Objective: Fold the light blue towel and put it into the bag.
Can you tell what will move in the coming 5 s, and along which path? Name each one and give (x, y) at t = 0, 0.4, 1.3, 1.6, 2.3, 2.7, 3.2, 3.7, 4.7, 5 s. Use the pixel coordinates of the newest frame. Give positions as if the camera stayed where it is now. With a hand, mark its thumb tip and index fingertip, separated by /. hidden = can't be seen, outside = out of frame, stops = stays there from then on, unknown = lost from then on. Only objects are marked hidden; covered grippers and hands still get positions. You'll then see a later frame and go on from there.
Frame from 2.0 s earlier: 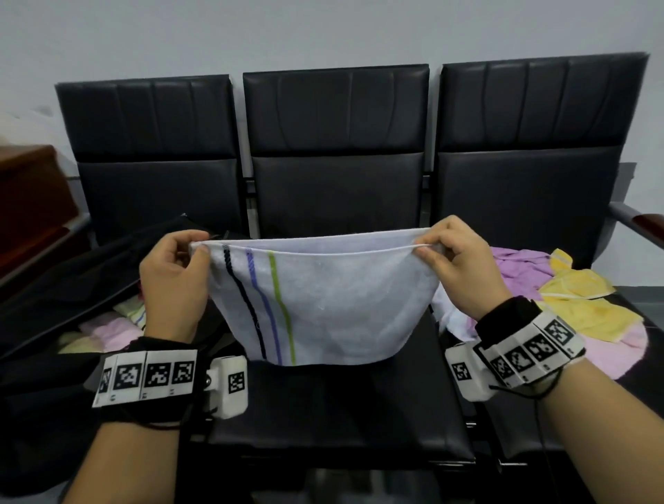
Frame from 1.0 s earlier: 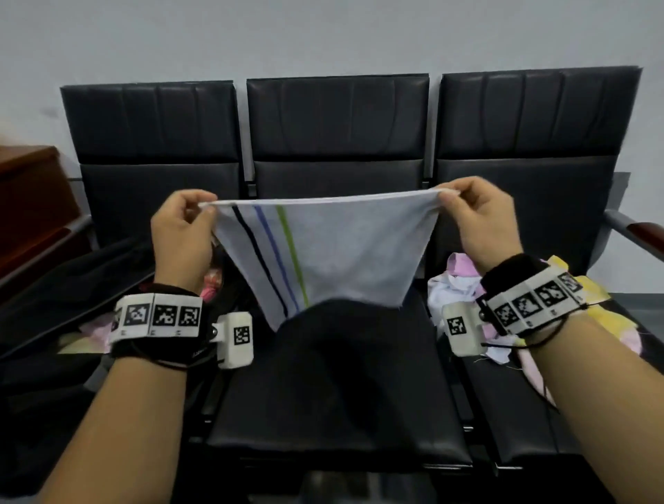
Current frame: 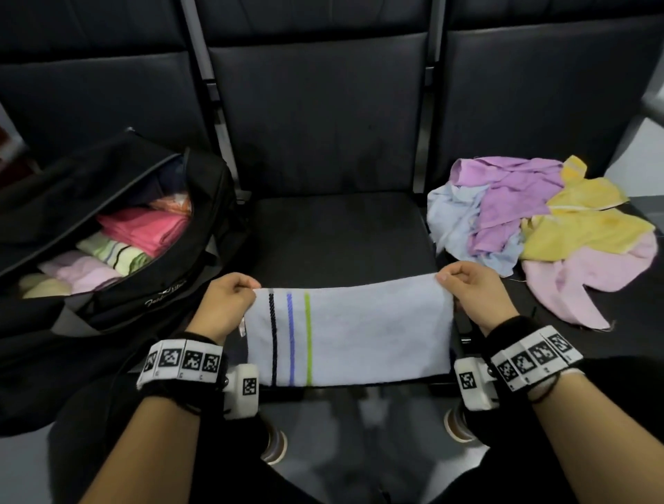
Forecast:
light blue striped towel: (351, 335) (350, 332) (323, 325) (321, 324) (316, 323) (317, 316) (320, 313) (335, 320) (331, 322) (310, 308)
left hand: (248, 298)/(259, 292) (263, 323)/(269, 311) (288, 307)/(297, 302) (296, 326)/(288, 303) (275, 329)/(289, 315) (325, 360)/(323, 334) (294, 343)/(306, 337) (299, 320)/(297, 318) (309, 328)/(303, 287) (319, 317)/(315, 283)
right hand: (438, 275)/(440, 280) (425, 309)/(434, 310) (328, 292)/(330, 283) (328, 312)/(325, 299) (336, 357)/(327, 345) (356, 345)/(340, 341) (355, 339)/(349, 336) (363, 306)/(367, 297) (344, 311)/(353, 294) (298, 297)/(291, 277)

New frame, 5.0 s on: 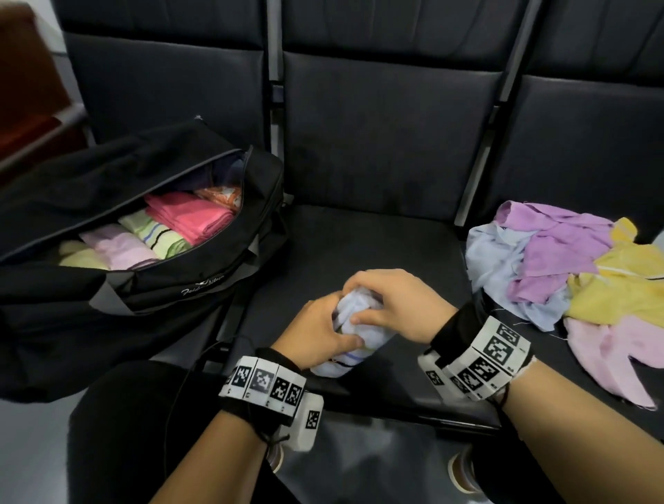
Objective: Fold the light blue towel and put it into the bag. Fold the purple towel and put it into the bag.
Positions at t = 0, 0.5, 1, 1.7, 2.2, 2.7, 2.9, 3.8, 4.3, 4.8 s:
light blue striped towel: (355, 330) (269, 278) (183, 248) (154, 243) (159, 244) (148, 234) stops
purple towel: (555, 244) (555, 244) (555, 244) (555, 244) (555, 244) (555, 244) (555, 244) (553, 248) (583, 230) (585, 240)
left hand: (363, 341)/(362, 305) (257, 263)/(256, 246) (156, 233)/(170, 241) (127, 234)/(126, 232) (136, 237)/(124, 231) (157, 225)/(155, 208) (247, 220)/(252, 203) (508, 274)/(516, 268) (611, 254)/(595, 232) (590, 182)/(615, 189)
right hand: (349, 319)/(343, 296) (283, 265)/(293, 234) (192, 230)/(196, 219) (160, 232)/(155, 221) (170, 236)/(165, 226) (192, 228)/(185, 213) (288, 224)/(280, 209) (550, 274)/(532, 259) (636, 210)/(617, 202) outside

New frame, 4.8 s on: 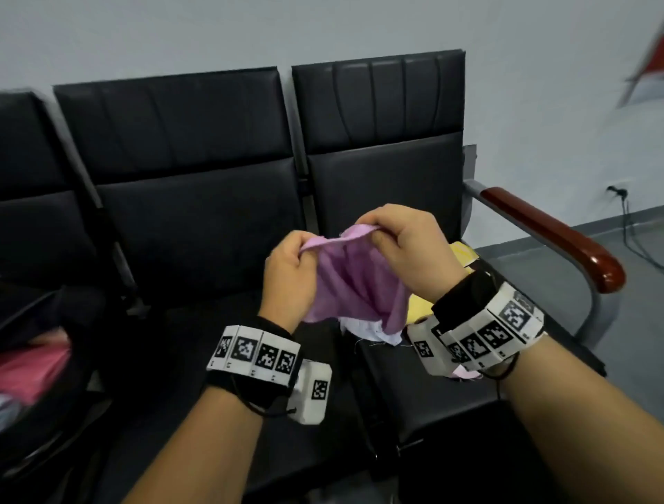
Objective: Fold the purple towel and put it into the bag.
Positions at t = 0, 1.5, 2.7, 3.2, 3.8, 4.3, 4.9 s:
purple towel: (355, 279) (108, 467) (136, 464) (143, 496) (164, 503) outside outside
left hand: (313, 248)/(327, 249) outside (50, 435)/(54, 431) (55, 392)/(61, 391) (183, 404)/(191, 385) (204, 414)/(210, 398) (197, 416)/(205, 412)
right hand: (374, 231)/(354, 231) (267, 398)/(269, 400) (274, 422)/(282, 422) (270, 380)/(258, 371) (235, 406)/(218, 413) (206, 404)/(219, 414) (202, 418)/(205, 421)

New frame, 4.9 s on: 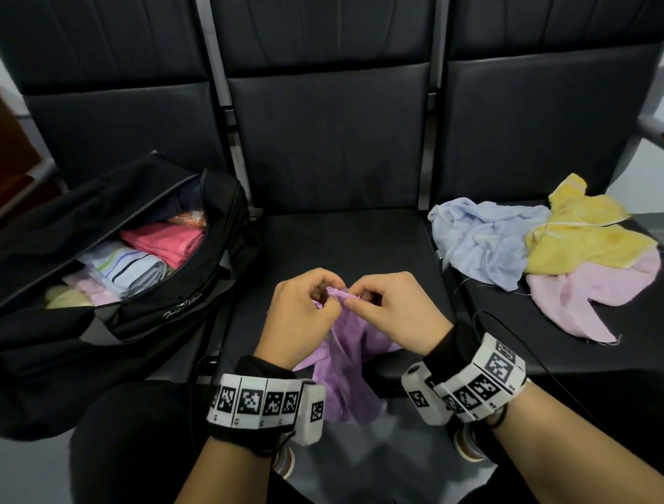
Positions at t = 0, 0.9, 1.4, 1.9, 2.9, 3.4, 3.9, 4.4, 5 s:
purple towel: (342, 351) (302, 307) (312, 258) (321, 254) (341, 294) (353, 330) (350, 326) (368, 325) (323, 328)
left hand: (337, 297)/(349, 294) (208, 225)/(222, 210) (147, 187)/(162, 173) (140, 175)/(157, 160) (223, 289)/(233, 279) (252, 300)/(258, 294) (260, 327)/(264, 317) (281, 327)/(287, 322) (296, 324)/(291, 307)
right hand: (343, 299)/(343, 303) (409, 318)/(411, 310) (439, 182)/(435, 178) (472, 165)/(469, 159) (451, 267)/(452, 260) (442, 281)/(447, 272) (427, 306)/(435, 301) (440, 295)/(439, 297) (327, 317)/(322, 302)

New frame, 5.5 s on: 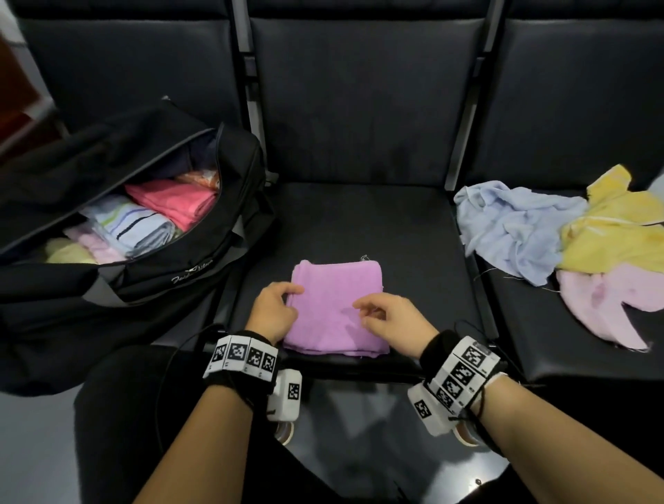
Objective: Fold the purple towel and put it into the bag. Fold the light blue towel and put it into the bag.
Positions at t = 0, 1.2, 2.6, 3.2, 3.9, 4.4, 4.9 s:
purple towel: (334, 309) (345, 302) (359, 324) (357, 316) (165, 243) (94, 233) (85, 249)
left hand: (288, 314)/(303, 291) (318, 324)/(331, 321) (321, 310)/(320, 306) (369, 332)/(369, 290) (162, 231)/(162, 223) (82, 225)/(105, 234) (80, 252)/(76, 258)
right hand: (367, 321)/(353, 308) (386, 353)/(366, 331) (389, 315)/(398, 313) (362, 303)/(362, 283) (194, 270)/(198, 242) (102, 210)/(104, 207) (110, 259)/(112, 243)

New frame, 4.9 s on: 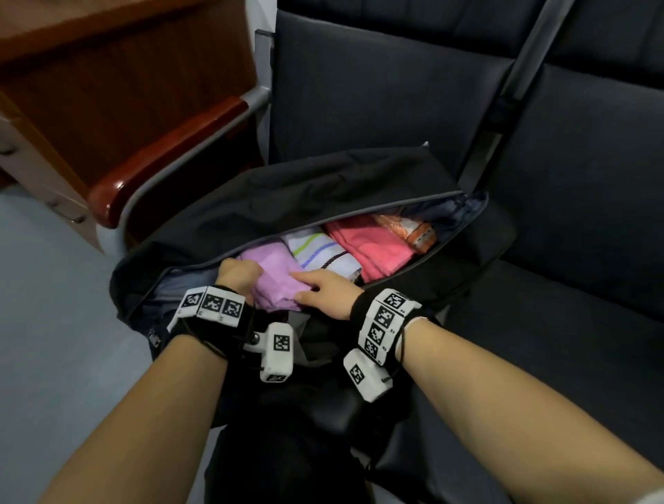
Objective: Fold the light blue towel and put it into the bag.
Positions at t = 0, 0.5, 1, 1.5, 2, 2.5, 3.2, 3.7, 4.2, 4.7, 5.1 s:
plain light blue towel: outside outside outside outside outside outside (645, 413) outside (641, 502) (588, 487) (599, 473)
left hand: (265, 273)/(251, 268) (439, 318)/(448, 294) outside outside outside outside (556, 323)/(540, 324) outside (654, 473)/outside outside outside
right hand: (295, 297)/(295, 273) (516, 367)/(505, 336) outside outside outside outside outside outside outside outside/(630, 489) outside

